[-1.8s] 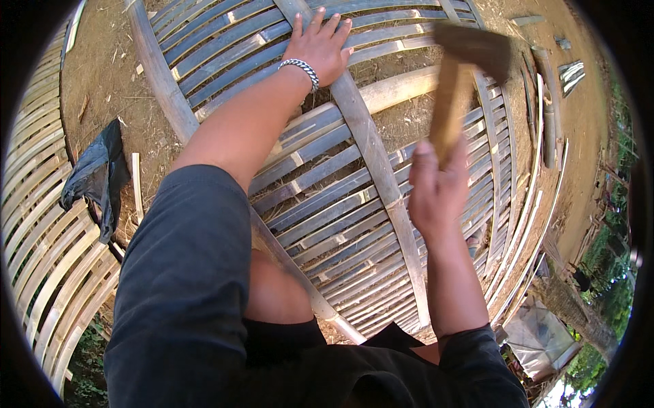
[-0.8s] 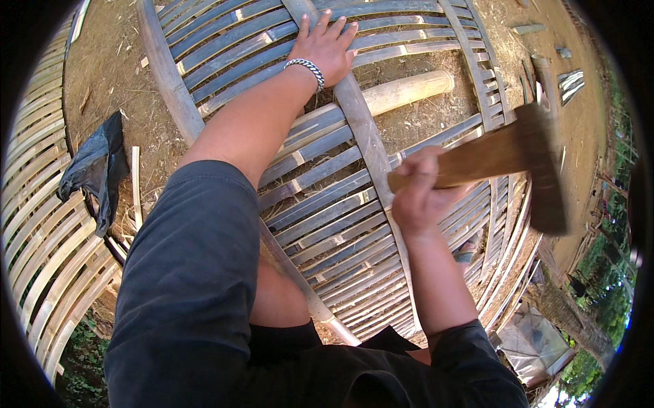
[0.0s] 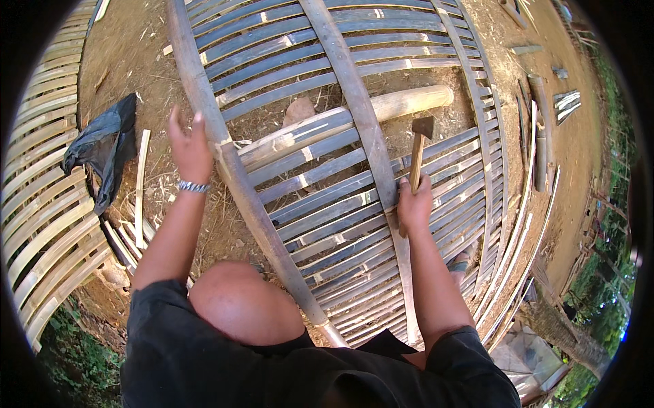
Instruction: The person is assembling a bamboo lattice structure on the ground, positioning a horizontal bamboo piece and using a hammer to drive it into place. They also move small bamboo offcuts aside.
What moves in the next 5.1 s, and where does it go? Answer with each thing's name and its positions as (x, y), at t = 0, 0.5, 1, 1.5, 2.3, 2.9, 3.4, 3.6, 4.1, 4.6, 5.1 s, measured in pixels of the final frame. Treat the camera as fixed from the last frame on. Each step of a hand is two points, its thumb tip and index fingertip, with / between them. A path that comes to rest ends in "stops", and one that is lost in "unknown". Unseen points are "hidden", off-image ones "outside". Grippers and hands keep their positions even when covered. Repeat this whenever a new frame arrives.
wooden-handled hatchet hammer: (417, 158) (443, 139) (424, 144) (443, 161) (398, 206) stops
thick pale bamboo log: (376, 108) (376, 108) (376, 108) (376, 108) (340, 99) stops
short flat bamboo slat: (140, 184) (140, 184) (140, 184) (140, 184) (140, 184) (140, 184) (140, 184) (140, 184) (145, 188) (159, 195) (153, 201)
left hand: (205, 110)/(185, 103) (200, 110)/(212, 109) (191, 109)/(208, 105) (197, 112)/(212, 108) (196, 110)/(214, 111) (200, 111)/(214, 113) (205, 116)/(218, 117) (209, 132)/(210, 129) (146, 224)/(143, 221) (158, 216)/(157, 210) (132, 221)/(139, 196)
right hand: (404, 180)/(414, 175) (416, 150)/(423, 145) (408, 157)/(413, 157) (434, 171)/(441, 171) (378, 108)/(381, 80) (377, 103)/(381, 77) (379, 104)/(381, 76) (383, 103)/(385, 74) (369, 167)/(385, 136) (315, 168)/(327, 134) (236, 219)/(198, 202)

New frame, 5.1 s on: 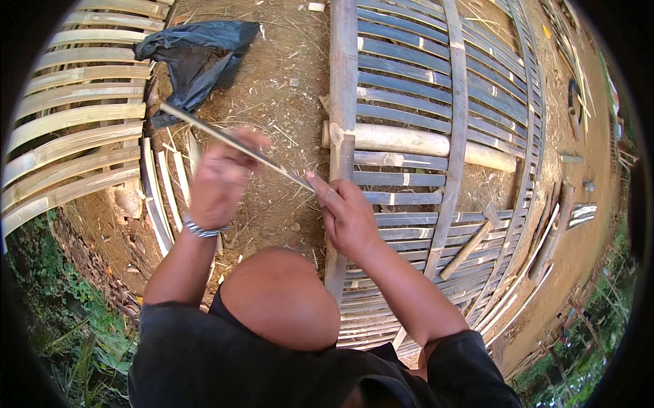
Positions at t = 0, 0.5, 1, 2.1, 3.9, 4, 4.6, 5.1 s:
short flat bamboo slat: (243, 148) (234, 172) (227, 145) (397, 128) stops
left hand: (227, 160)/(244, 136) (135, 184)/(149, 172) (144, 179)/(153, 169) (314, 116)/(322, 114) (332, 142)/(315, 125) stops
right hand: (325, 208)/(305, 176) (392, 188)/(420, 167) (439, 179)/(442, 185) (443, 180)/(449, 189) (449, 149)/(448, 153) (447, 148)/(446, 152) (445, 152)/(449, 151) (445, 156)/(452, 150)

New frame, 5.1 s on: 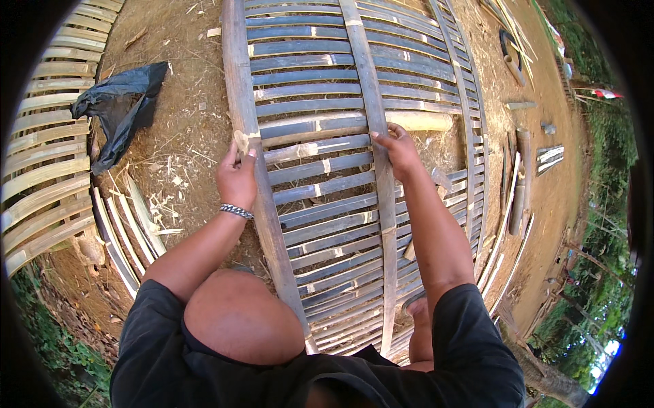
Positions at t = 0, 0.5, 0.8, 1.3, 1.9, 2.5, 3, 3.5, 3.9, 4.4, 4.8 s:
wooden-handled hatchet hammer: (440, 194) (440, 194) (440, 194) (440, 194) (440, 194) (440, 194) (440, 194) (440, 194) (440, 194) (440, 194) (428, 209)
left hand: (253, 150)/(237, 140) (251, 151)/(235, 140) (255, 153)/(236, 142) (249, 153)/(224, 131) (246, 153)/(223, 129) (244, 152)/(230, 134) (247, 154)/(234, 141) (116, 128)/(115, 127) (130, 102)/(125, 105) (121, 109)/(118, 111) (196, 140)/(197, 134)
right hand: (371, 134)/(381, 127) (367, 136)/(381, 127) (366, 137)/(387, 126) (358, 147)/(384, 124) (397, 189)/(420, 175) (354, 149)/(361, 127) (354, 149)/(361, 125) (383, 180)/(397, 158) (398, 206)/(415, 187) (403, 207)/(419, 192) (423, 218)/(439, 213)

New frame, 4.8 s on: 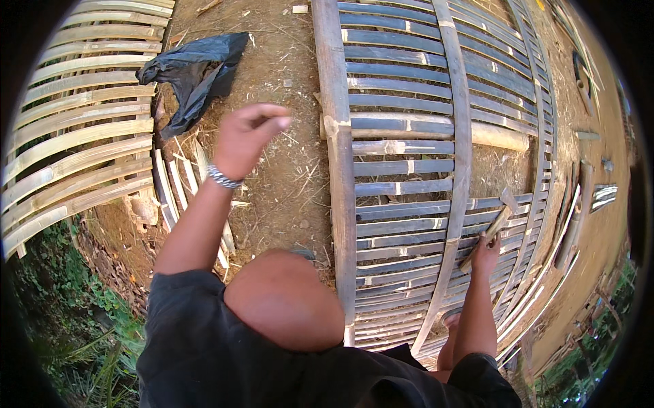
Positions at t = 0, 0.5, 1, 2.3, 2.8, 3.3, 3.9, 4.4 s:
wooden-handled hatchet hammer: (494, 228) (497, 227) (500, 226) (367, 154) (377, 153) (375, 157) (381, 144) (394, 151)
left hand: (286, 118)/(286, 112) (336, 122)/(337, 118) (335, 122)/(334, 119) (343, 126)/(341, 123) (328, 107)/(328, 97) (349, 58)/(318, 36) (345, 56)/(315, 36) (344, 57)/(316, 37)
right hand: (485, 235)/(500, 233) (488, 229)/(504, 228) (487, 231)/(503, 227) (373, 183)/(382, 158) (377, 187)/(386, 158) (373, 186)/(382, 159) (372, 182)/(381, 162) (379, 186)/(387, 153)

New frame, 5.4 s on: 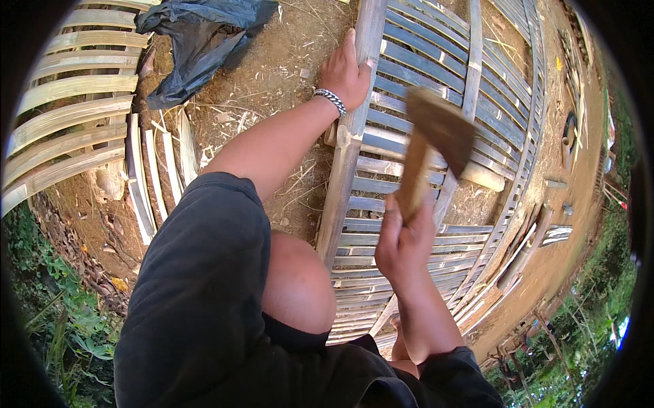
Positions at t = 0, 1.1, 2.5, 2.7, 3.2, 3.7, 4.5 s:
wooden-handled hatchet hammer: (419, 163) (450, 179) (418, 200) (401, 176) (420, 209) (389, 174) (403, 214)
left hand: (370, 63)/(349, 31) (369, 60)/(350, 32) (368, 60)/(350, 31) (366, 60)/(348, 31) (368, 60)/(348, 30) (366, 59)/(348, 31) (282, 80)/(283, 64)
right hand: (389, 203)/(406, 177) (396, 196)/(415, 165) (376, 201)/(387, 180) (377, 204)/(388, 189) (369, 204)/(382, 180) (371, 201)/(378, 193) (383, 233)/(386, 229)

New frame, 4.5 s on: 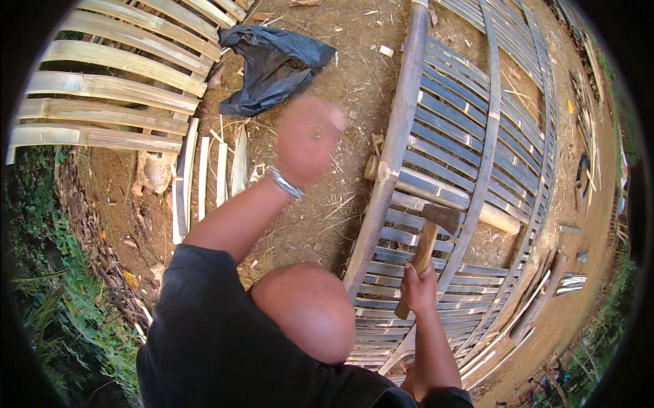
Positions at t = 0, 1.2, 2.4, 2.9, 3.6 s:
wooden-handled hatchet hammer: (425, 248) (402, 269) (433, 275) (432, 278) (476, 243)
left hand: (339, 113)/(339, 101) (263, 54)/(250, 55) (484, 196)/(484, 191) (474, 201)/(475, 197) (473, 203)/(490, 200)
right hand: (405, 265)/(408, 261) (389, 287)/(391, 284) (414, 287)/(415, 283) (413, 288)/(413, 284) (460, 256)/(470, 251)

